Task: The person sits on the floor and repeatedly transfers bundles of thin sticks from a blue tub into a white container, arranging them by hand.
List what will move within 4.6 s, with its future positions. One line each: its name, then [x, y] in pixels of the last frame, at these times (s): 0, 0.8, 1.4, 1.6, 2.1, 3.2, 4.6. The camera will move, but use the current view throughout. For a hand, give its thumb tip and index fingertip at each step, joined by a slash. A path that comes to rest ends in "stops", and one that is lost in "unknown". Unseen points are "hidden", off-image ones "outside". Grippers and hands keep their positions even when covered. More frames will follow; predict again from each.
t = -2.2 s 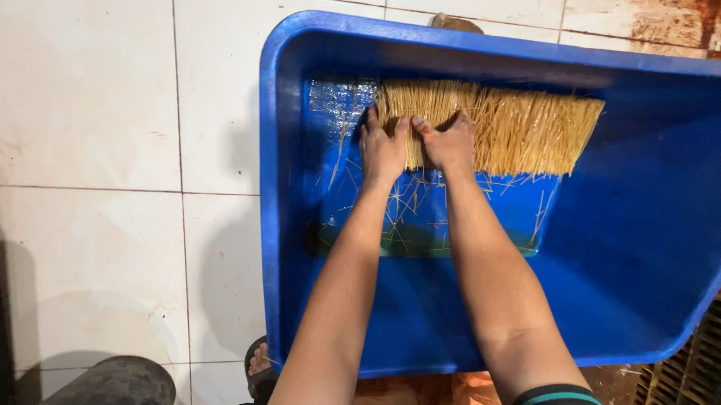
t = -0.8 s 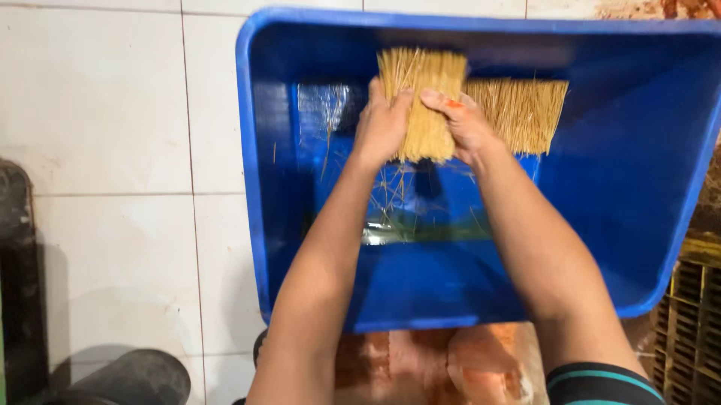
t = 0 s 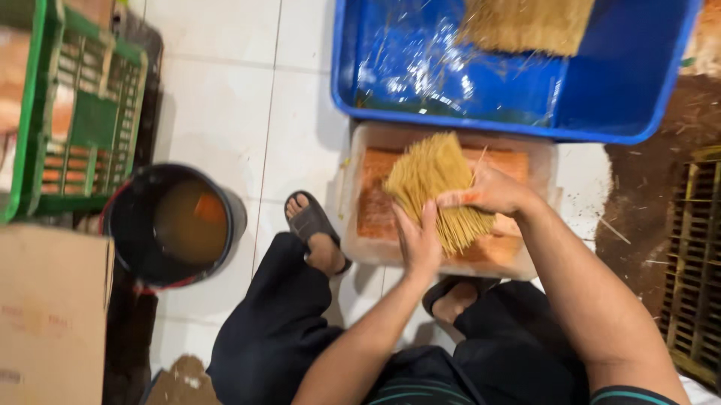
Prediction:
bundle of thin sticks: [439, 191] [366, 198] [380, 216] [379, 213] [348, 202] [363, 197] [390, 197]
left hand: [428, 204]/[402, 188] [376, 220]/[360, 227] [403, 242]/[393, 207] [402, 251]/[388, 202] [396, 223]/[374, 169] [386, 221]/[376, 176] [365, 210]/[350, 164]
right hand: [441, 200]/[432, 173] [374, 187]/[371, 155] [378, 215]/[379, 201] [369, 210]/[367, 196] [378, 201]/[370, 187] [377, 223]/[371, 206] [396, 171]/[396, 165]

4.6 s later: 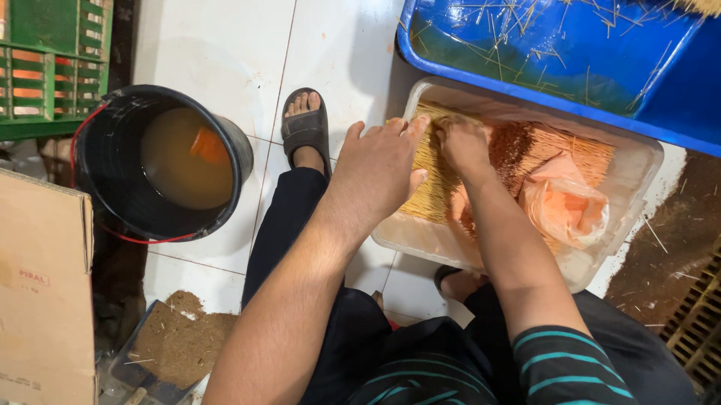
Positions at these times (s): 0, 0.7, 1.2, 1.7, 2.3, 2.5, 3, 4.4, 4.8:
bundle of thin sticks: [437, 164] [424, 174] stops
left hand: [421, 177]/[419, 115] [421, 178]/[419, 117] [432, 190]/[433, 132] [429, 197]/[436, 135] [424, 194]/[429, 132] [424, 191]/[427, 134] [422, 185]/[423, 131] [404, 187]/[402, 138] [404, 188]/[403, 139]
right hand: [440, 132]/[440, 125] [497, 128]/[481, 131] [467, 166]/[439, 173] [456, 189]/[445, 212] [420, 188]/[432, 170] [421, 182]/[429, 168] [402, 220]/[405, 212] [455, 128]/[455, 118] [485, 119]/[479, 120]

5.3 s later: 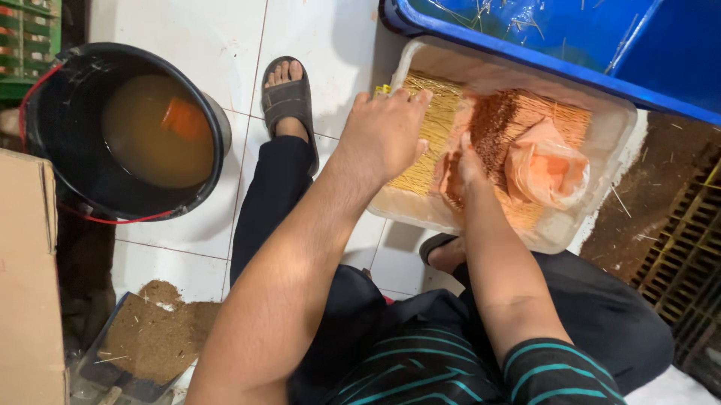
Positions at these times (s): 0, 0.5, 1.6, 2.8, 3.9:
left hand: [421, 145]/[422, 92] [425, 148]/[426, 99] [442, 141]/[453, 95] [401, 159]/[398, 138] [396, 148]/[411, 126]
right hand: [466, 132]/[448, 149] [395, 178]/[396, 167] [510, 181]/[509, 165] [421, 138]/[424, 140] [465, 106]/[468, 95]

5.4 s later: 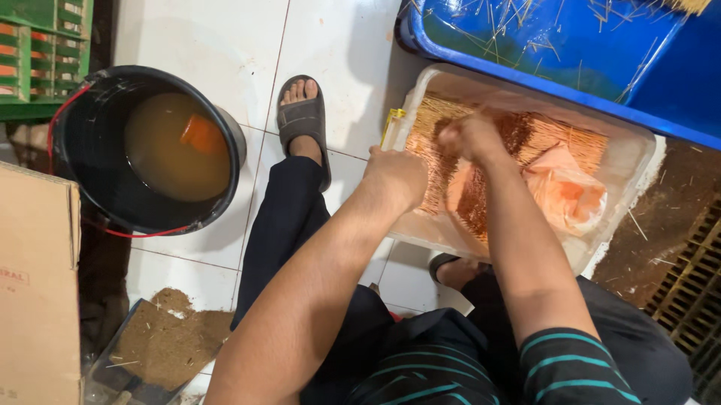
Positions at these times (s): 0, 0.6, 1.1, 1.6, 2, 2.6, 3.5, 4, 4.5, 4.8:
left hand: [407, 185]/[409, 180] [405, 187]/[406, 183] [410, 186]/[411, 182] [410, 186]/[414, 178] [412, 192]/[414, 179] [422, 199]/[419, 172] [434, 210]/[445, 163] [438, 208]/[448, 172] [417, 186]/[432, 158] [422, 186]/[429, 156]
right hand: [446, 139]/[446, 139] [457, 134]/[450, 136] [465, 115]/[459, 113] [501, 111]/[504, 114] [482, 133]/[471, 145] [455, 180]/[454, 186] [537, 207]/[542, 208] [439, 169]/[442, 169] [469, 185]/[465, 181] [438, 157]/[440, 154]

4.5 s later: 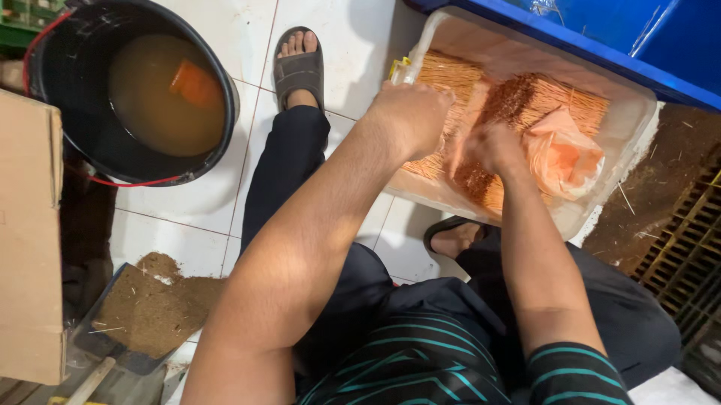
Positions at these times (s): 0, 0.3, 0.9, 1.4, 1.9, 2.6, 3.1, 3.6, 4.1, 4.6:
left hand: [426, 131]/[442, 103] [431, 132]/[439, 101] [427, 129]/[441, 115] [445, 138]/[452, 109] [426, 128]/[439, 94] [424, 131]/[434, 71] [425, 132]/[435, 75] [436, 134]/[450, 74] [442, 132]/[454, 74] [449, 135]/[474, 80]
right hand: [473, 147]/[469, 143] [444, 115]/[446, 113] [571, 139]/[575, 135] [547, 172]/[547, 166] [489, 79]/[485, 76] [477, 90]/[470, 107] [499, 73]/[480, 77] [475, 118]/[460, 129] [452, 151]/[440, 164] [544, 181]/[552, 184]

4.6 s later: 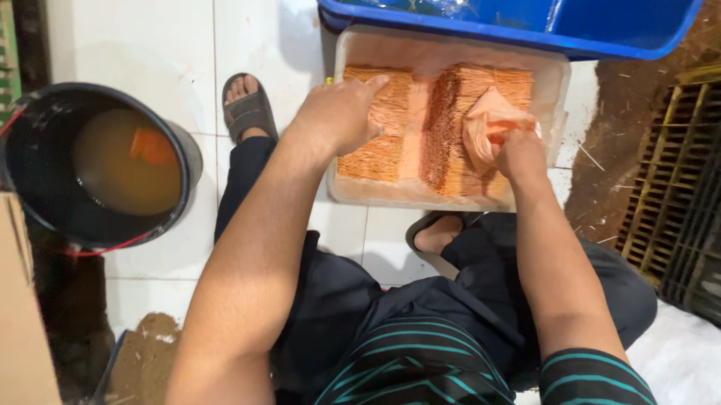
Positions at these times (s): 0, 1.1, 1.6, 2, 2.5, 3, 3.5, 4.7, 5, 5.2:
bundle of thin sticks: [374, 124] [374, 124] [374, 124] [374, 124] [374, 124] [366, 113] [365, 112] [365, 116] [365, 122] [362, 122]
left hand: [375, 130]/[381, 74] [377, 122]/[371, 60] [340, 124]/[334, 68] [329, 129]/[324, 79] [327, 133]/[321, 83] [329, 131]/[322, 83] [328, 129]/[322, 78] [328, 131]/[318, 83] [347, 157]/[353, 146] [362, 164]/[361, 169]
right hand: [498, 142]/[506, 143] [418, 114]/[416, 114] [357, 88]/[363, 85] [366, 74]/[363, 55] [364, 119]/[364, 54] [355, 128]/[357, 68] [356, 121]/[360, 67] [363, 128]/[363, 98] [361, 137]/[359, 105] [360, 136]/[353, 114]

